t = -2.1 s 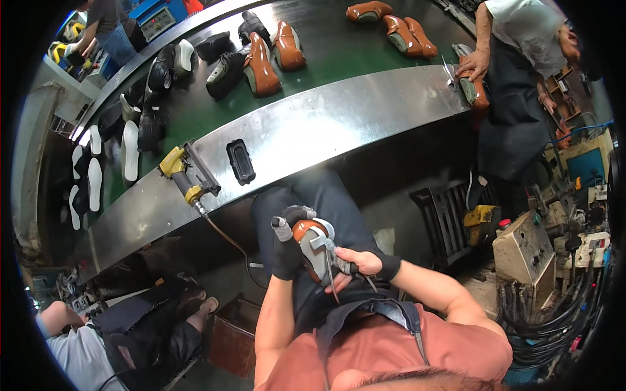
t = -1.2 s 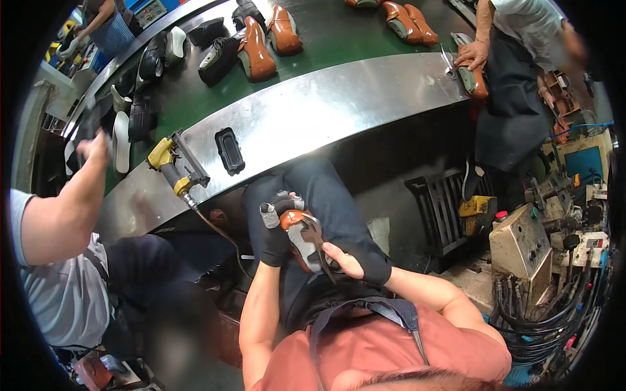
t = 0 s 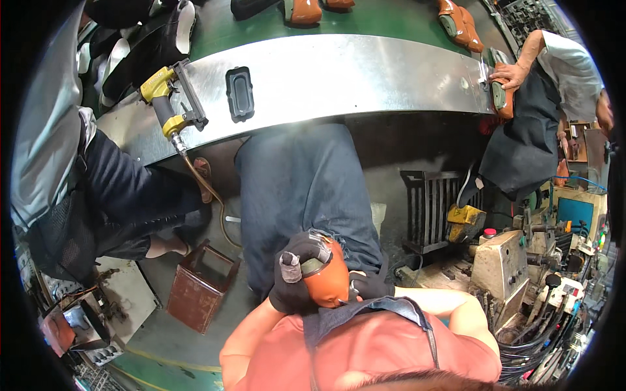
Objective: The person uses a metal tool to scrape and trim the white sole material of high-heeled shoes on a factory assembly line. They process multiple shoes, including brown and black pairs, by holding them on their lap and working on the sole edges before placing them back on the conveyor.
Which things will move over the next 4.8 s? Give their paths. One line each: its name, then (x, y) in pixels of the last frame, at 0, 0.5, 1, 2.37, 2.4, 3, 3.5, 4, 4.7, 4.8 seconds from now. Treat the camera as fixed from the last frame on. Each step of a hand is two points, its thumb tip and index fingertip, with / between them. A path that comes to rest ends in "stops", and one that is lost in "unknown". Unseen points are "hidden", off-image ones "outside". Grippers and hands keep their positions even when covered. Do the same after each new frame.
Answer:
metal lasting pliers: (336, 259) (341, 272) (334, 192) (345, 195) (346, 194) (340, 211) (328, 220) (366, 221) (337, 210) (327, 226)
glossy brown shoe: (326, 274) (310, 245) (316, 202) (319, 190) (315, 192) (311, 198) (313, 196) (295, 208) (311, 177) (306, 176)
left hand: (325, 271)/(325, 258) (246, 201)/(301, 214) (304, 192)/(296, 180) (314, 190)/(292, 173) (315, 190)/(293, 172) (308, 223)/(311, 214) (322, 239)/(309, 218) (302, 207)/(271, 176) (310, 201)/(288, 183) (305, 200)/(283, 181)
right hand: (349, 305)/(345, 290) (338, 276)/(334, 270) (341, 189)/(327, 195) (361, 199)/(377, 206) (363, 199)/(379, 200) (351, 221)/(358, 232) (342, 236)/(348, 235) (375, 235)/(377, 247) (353, 217)/(365, 214) (344, 229)/(353, 223)

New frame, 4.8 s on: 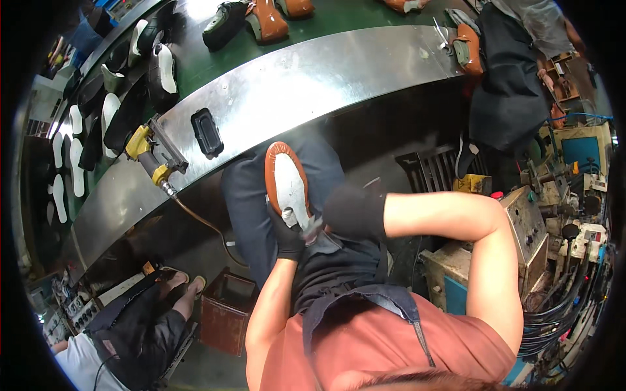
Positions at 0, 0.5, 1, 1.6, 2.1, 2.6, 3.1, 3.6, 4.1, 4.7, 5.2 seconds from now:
metal lasting pliers: (313, 230) (310, 212) (303, 225) (324, 190) (323, 177) (323, 174) (328, 171) (333, 167) (315, 188) (347, 176) (293, 217)
glossy brown shoe: (289, 188) (298, 195) (298, 196) (238, 42) (217, 18) (237, 12) stops
glossy brown shoe: hidden hidden hidden outside outside outside outside outside outside (245, 232) (261, 213)
left hand: (293, 210)/(271, 197) (273, 200)/(296, 191) (308, 218)/(289, 191) (236, 39)/(232, 35) (219, 18)/(197, 7) outside outside (344, 10)/(353, 10) (350, 17)/(330, 4) (227, 232)/(211, 200) (259, 183)/(266, 168)
right hand: (329, 230)/(338, 221) (318, 208)/(329, 225) (320, 224)/(328, 209) (329, 201)/(331, 222) (327, 182)/(331, 207) (328, 168)/(331, 193) (329, 143)/(330, 168) (329, 152)/(329, 179) (320, 187)/(321, 211) (353, 187)/(342, 208) (305, 224)/(299, 241)

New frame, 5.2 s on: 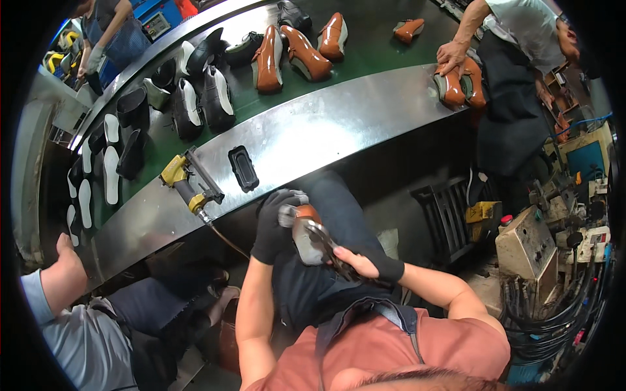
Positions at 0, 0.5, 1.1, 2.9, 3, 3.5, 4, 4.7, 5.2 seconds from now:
metal lasting pliers: (325, 244) (317, 241) (342, 297) (332, 233) (338, 236) (339, 247) (335, 273) (351, 251) (344, 253)
glossy brown shoe: (309, 235) (313, 236) (315, 268) (320, 237) (322, 236) (323, 243) (322, 239) (323, 234) (324, 229)
left hand: (302, 212)/(304, 200) (293, 216)/(315, 213) (288, 238)/(313, 234) (305, 235)/(326, 231) (310, 229)/(322, 226) (332, 269)/(320, 251) (333, 269)/(328, 260) (322, 256)/(306, 238) (316, 251)/(313, 236)
right hand: (336, 250)/(329, 265) (322, 252)/(311, 242) (344, 299)/(346, 288) (342, 238)/(356, 240) (347, 233)/(362, 249) (349, 253)/(355, 256) (338, 287)/(345, 281) (363, 261)/(371, 266) (352, 256)/(368, 251)

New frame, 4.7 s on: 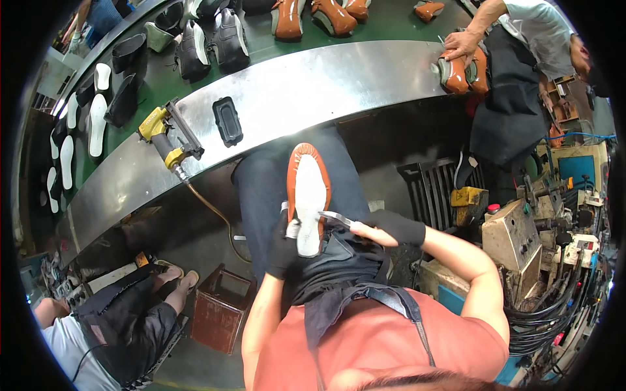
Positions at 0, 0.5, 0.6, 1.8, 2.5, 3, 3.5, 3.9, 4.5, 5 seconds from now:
metal lasting pliers: (337, 219) (329, 222) (335, 219) (310, 251) (343, 213) (329, 180) (325, 181) (321, 181) hidden hidden
glossy brown shoe: (289, 18) (289, 18) (289, 18) (289, 18) (289, 18) (289, 18) outside (350, 4) (379, 14) (379, 14)
glossy brown shoe: (308, 198) (308, 195) (315, 189) (311, 191) (304, 144) (260, 17) (234, 25) stops
glossy brown shoe: (334, 17) (334, 17) (334, 17) (334, 17) (334, 17) (334, 17) (334, 17) (377, 2) (402, 15) (402, 15)
glossy brown shoe: (357, 8) (357, 8) (357, 8) (357, 8) (357, 8) (357, 8) (357, 8) outside outside outside
black lace-up shoe: (254, 3) (254, 3) (254, 3) (254, 3) (254, 3) (254, 3) (254, 3) (254, 3) outside (292, 5)
left hand: (305, 223)/(288, 203) (299, 217)/(296, 201) (306, 214)/(285, 198) (314, 208)/(301, 191) (310, 146)/(313, 131) (264, 21)/(242, 6) (301, 17)/outside (350, 18)/(326, 3) (307, 16)/(299, 3) outside
right hand: (350, 231)/(357, 238) (338, 225)/(354, 221) (349, 219)/(366, 221) (326, 254)/(336, 236) (352, 211)/(343, 224) (330, 180)/(332, 204) (327, 180)/(327, 206) (323, 178)/(325, 208) (315, 176)/(318, 205) (305, 175)/(308, 203)

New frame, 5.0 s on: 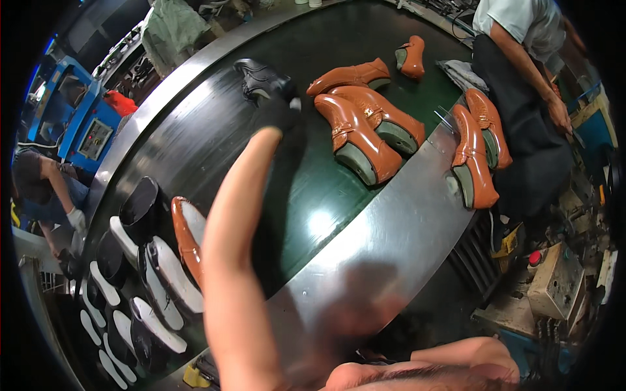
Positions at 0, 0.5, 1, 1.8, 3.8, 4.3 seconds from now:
metal lasting pliers: hidden hidden (368, 356) outside hidden outside
black lace-up shoe: (254, 187) (253, 212) stops
black lace-up shoe: (265, 83) (282, 95) (300, 207) outside outside outside
left hand: (297, 105)/(274, 97) (288, 116)/(262, 115) (305, 237)/(300, 220) outside outside outside
right hand: (353, 346)/(363, 362) (358, 346)/(366, 361) (374, 356)/(376, 367) outside outside outside

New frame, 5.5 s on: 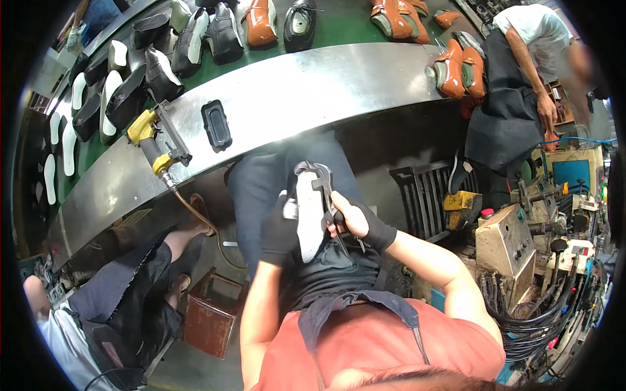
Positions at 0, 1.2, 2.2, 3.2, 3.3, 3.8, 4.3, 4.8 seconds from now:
metal lasting pliers: (326, 195) (332, 210) (304, 226) (321, 223) (317, 230) (365, 208) (320, 232) (309, 272)
black lace-up shoe: (311, 210) (310, 205) (307, 201) (305, 206) (306, 204) (279, 229) (314, 203) (297, 196)
left hand: (299, 207)/(282, 194) (304, 202)/(284, 190) (318, 238)/(295, 228) (321, 242)/(286, 227) (323, 245)/(288, 229) (290, 225)/(257, 199) (310, 234)/(289, 211) (295, 218)/(277, 202)
right hand: (332, 192)/(325, 221) (347, 211)/(360, 203) (326, 233)/(335, 229) (333, 237)/(341, 238) (333, 243)/(339, 242) (370, 225)/(370, 239) (334, 237)/(349, 226) (325, 267)/(334, 248)

